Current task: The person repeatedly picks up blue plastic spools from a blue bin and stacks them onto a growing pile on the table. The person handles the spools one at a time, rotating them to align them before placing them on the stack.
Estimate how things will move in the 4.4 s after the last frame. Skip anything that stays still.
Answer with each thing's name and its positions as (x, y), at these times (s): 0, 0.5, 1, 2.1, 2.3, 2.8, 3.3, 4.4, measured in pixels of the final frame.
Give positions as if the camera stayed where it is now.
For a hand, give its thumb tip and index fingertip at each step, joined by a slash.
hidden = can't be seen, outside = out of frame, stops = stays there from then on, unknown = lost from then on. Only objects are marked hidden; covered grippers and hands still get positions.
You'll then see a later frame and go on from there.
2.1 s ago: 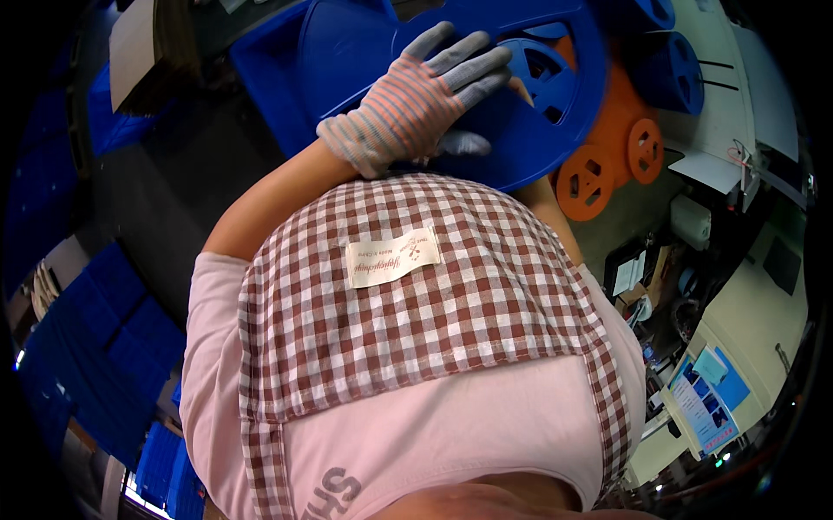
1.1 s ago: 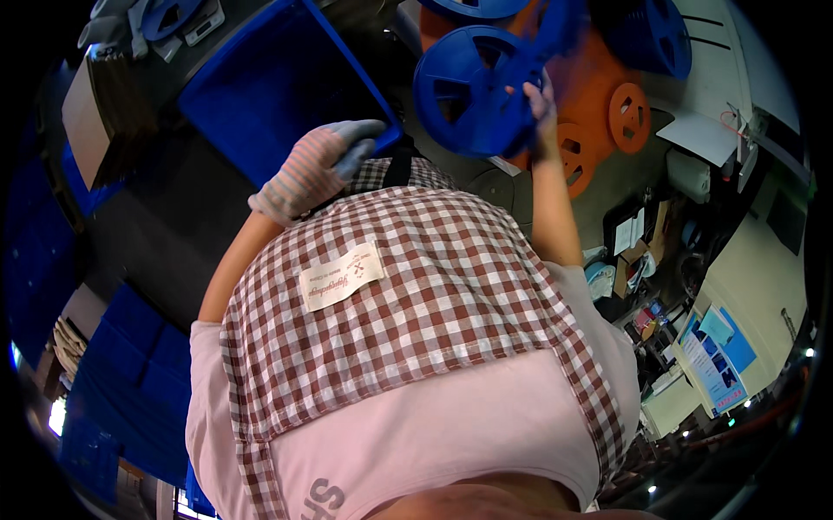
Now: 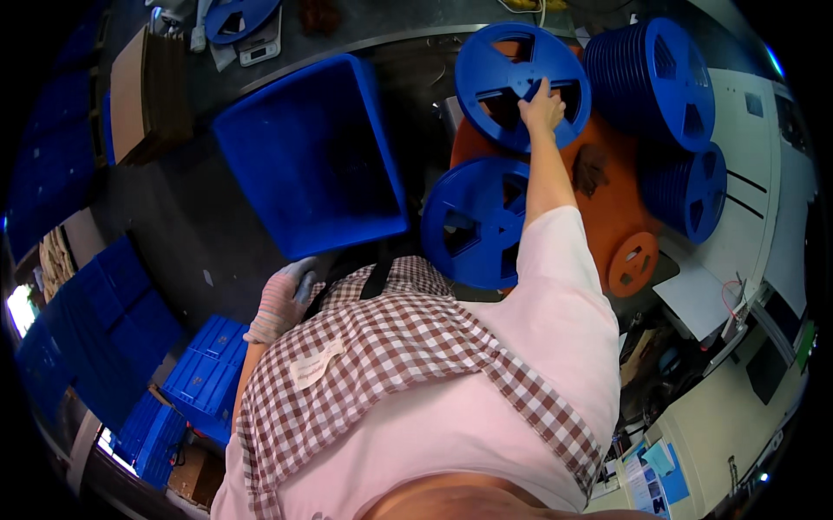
blue plastic spool: (522, 87) (417, 142) (393, 170) (372, 196) (387, 193) (436, 174) (440, 172) (513, 192)
left hand: (312, 273)/(314, 258) (416, 119)/(392, 46) (448, 58)/(439, 49) (398, 147)/(405, 94) (391, 202)/(404, 151) (432, 231)/(466, 179) (406, 254)/(446, 200) (346, 210)/(354, 196)
right hand: (522, 97)/(546, 75) (521, 121)/(463, 102) (491, 156)/(441, 129) (513, 154)/(446, 137) (519, 160)/(460, 143) (521, 175)/(498, 153) (499, 172)/(475, 148) (533, 163)/(558, 152)

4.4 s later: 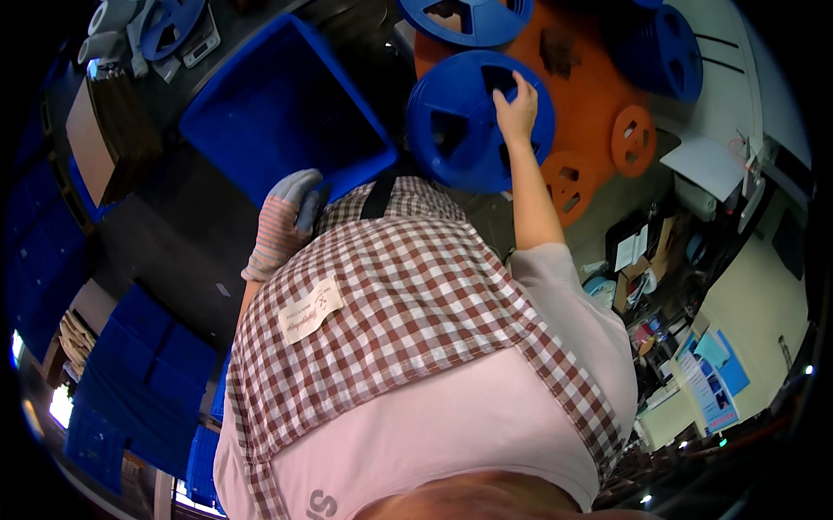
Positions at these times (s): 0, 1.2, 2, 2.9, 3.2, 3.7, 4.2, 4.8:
blue plastic spool: (480, 121) (460, 109) (460, 109) (460, 109) (460, 109) (460, 109) (460, 109) hidden
blue plastic spool: (466, 10) (392, 32) (412, 49) (398, 54) (402, 59) (402, 65) (415, 44) (539, 75)
left hand: (316, 194)/(319, 178) (407, 56)/outside (336, 66)/(325, 8) (425, 163)/(444, 98) (353, 189)/(357, 141) (418, 56)/outside (470, 188)/(499, 153) (345, 151)/(349, 133)
right hand: (492, 89)/(513, 71) (428, 76)/(364, 90) (455, 84)/(390, 89) (453, 83)/(414, 71) (453, 88)/(393, 95) (463, 86)/(387, 99) (469, 59)/(402, 72) (525, 86)/(560, 84)

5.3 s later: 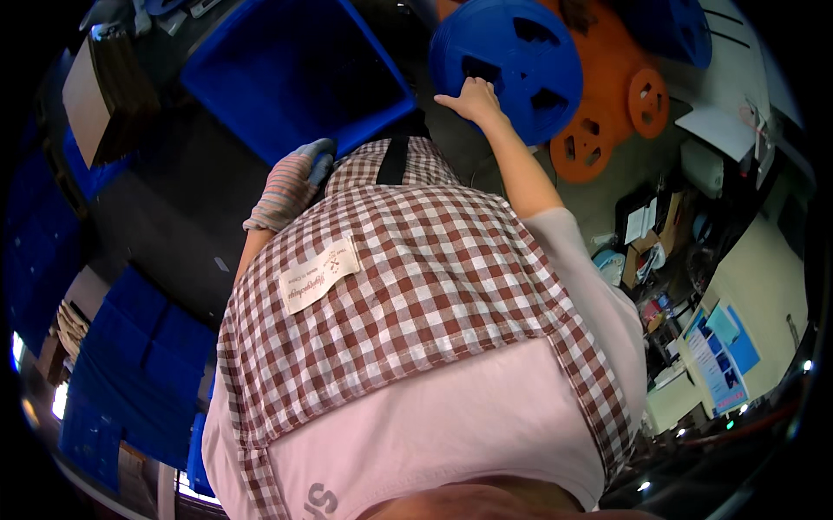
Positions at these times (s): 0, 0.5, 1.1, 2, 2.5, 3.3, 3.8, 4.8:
stack of blue plastic spools: (505, 73) (505, 88) (520, 100) (317, 98) (316, 52) (296, 29) (324, 35) (324, 35)
left hand: (328, 155)/(330, 141) (325, 186)/(324, 173) (331, 185)/(329, 170) (360, 245)/(357, 234) (360, 238)/(355, 228) (361, 243)/(359, 233) (357, 209)/(356, 202) (297, 178)/(296, 167)
right hand: (441, 96)/(474, 82) (424, 110)/(439, 111) (455, 114)/(462, 110) (357, 74)/(343, 75) (374, 1)/(353, 12) (285, 36)/(286, 37) (363, 42)/(377, 19) outside

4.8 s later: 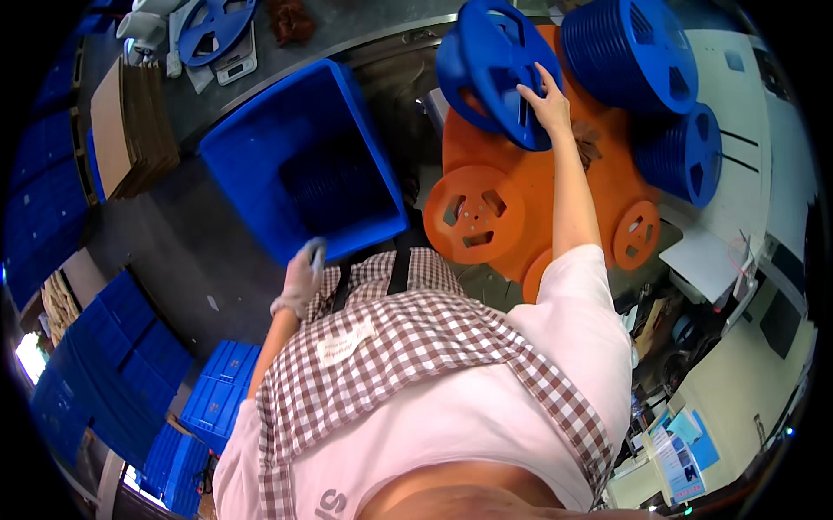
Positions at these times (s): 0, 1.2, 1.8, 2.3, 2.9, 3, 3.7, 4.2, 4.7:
blue plastic spool: (510, 73) (347, 202) (330, 245) (355, 211) (385, 174) (380, 173) (399, 147) (405, 133) (494, 165)
left hand: (325, 254)/(325, 243) (409, 48)/(416, 39) (459, 160)/(477, 106) (452, 159)/(470, 106) (351, 107)/(348, 74) (349, 94)/(346, 61) (465, 101)/(435, 49) (316, 58)/(298, 36) (325, 183)/(324, 169)
right hand: (521, 87)/(535, 66) (492, 118)/(434, 109) (486, 120)/(435, 119) (469, 122)/(419, 130) (485, 125)/(430, 133) (480, 126)/(426, 138) (457, 119)/(412, 121) (469, 120)/(419, 133) (496, 174)/(518, 159)

